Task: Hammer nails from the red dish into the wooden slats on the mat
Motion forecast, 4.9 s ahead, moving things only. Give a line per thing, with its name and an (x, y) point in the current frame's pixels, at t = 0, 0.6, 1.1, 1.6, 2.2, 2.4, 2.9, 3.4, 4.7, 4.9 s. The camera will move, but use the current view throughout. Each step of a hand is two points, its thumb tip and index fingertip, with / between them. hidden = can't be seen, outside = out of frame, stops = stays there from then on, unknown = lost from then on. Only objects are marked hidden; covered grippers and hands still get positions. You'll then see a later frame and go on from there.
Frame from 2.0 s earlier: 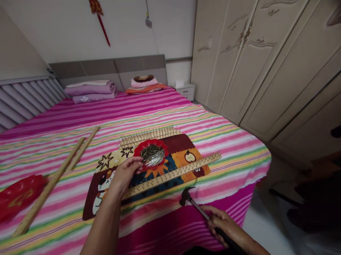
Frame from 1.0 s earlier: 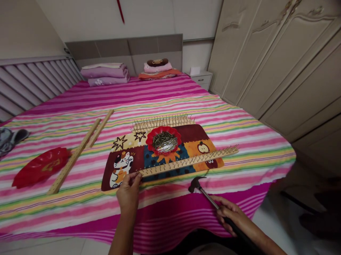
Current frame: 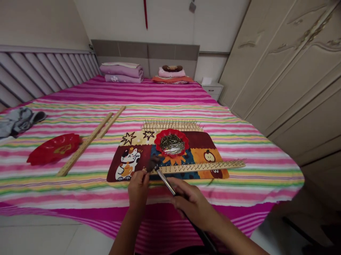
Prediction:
claw hammer with black handle: (174, 193) (179, 199) (177, 197) (212, 215) stops
metal nail: hidden hidden hidden hidden hidden hidden hidden (177, 150) (139, 166) (139, 166)
left hand: (147, 173)/(149, 175) (147, 173)/(149, 175) (147, 173)/(149, 173) (160, 159)/(160, 158) (170, 149)/(170, 150) (175, 151)/(175, 150) (180, 165)/(182, 164) (176, 154)/(176, 155) (137, 174)/(136, 174) (137, 173)/(136, 173)
right hand: (174, 200)/(164, 181) (179, 206)/(169, 184) (177, 206)/(168, 184) (215, 219)/(204, 206) (218, 221)/(204, 203) (218, 222)/(204, 203) (218, 222)/(204, 203) (218, 221)/(205, 204) stops

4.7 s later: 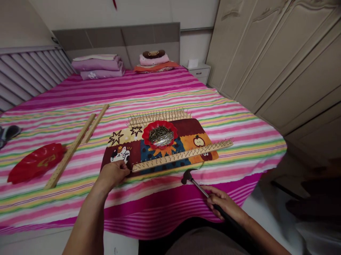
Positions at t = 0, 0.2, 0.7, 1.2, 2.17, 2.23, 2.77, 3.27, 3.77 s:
claw hammer with black handle: (206, 195) (206, 195) (206, 195) (206, 195) (150, 187) (150, 188) (173, 200) (213, 201) (206, 203)
metal nail: (127, 165) (128, 165) (133, 165) (135, 165) (134, 171) (134, 171) hidden hidden hidden
left hand: (127, 173)/(126, 173) (127, 172)/(126, 172) (132, 166)/(131, 166) (135, 166)/(134, 166) (135, 172)/(137, 172) (135, 172)/(137, 173) (135, 171)/(136, 171) (140, 167)/(136, 161) (142, 179)/(138, 172)
right hand: (208, 198)/(198, 187) (208, 199)/(198, 187) (207, 198)/(199, 187) (207, 198)/(198, 187) (154, 194)/(138, 180) (153, 194)/(138, 180) (175, 210)/(163, 191) (214, 212)/(206, 194) (208, 215)/(199, 198)

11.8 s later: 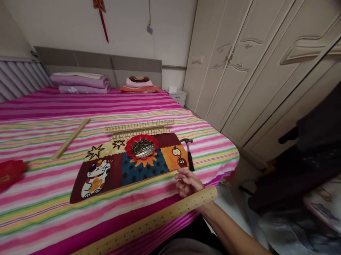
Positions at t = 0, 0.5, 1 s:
long wooden slat with drilled holes: (78, 210) (131, 230) (125, 235)
right hand: (183, 180)/(180, 171) (194, 179)/(194, 182) (196, 177)/(194, 178)

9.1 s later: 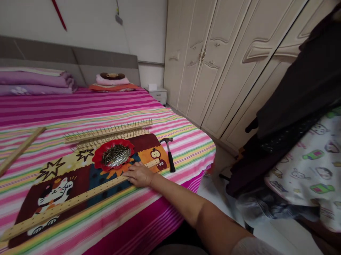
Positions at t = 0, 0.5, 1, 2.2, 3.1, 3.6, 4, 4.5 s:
claw hammer with black handle: (169, 154) (169, 154) (169, 154) (170, 151) (176, 153) stops
right hand: (127, 180)/(123, 176) (125, 180)/(122, 176) (145, 183)/(139, 177) (170, 157)/(170, 153) (174, 152)/(173, 153) (176, 155)/(175, 152) stops

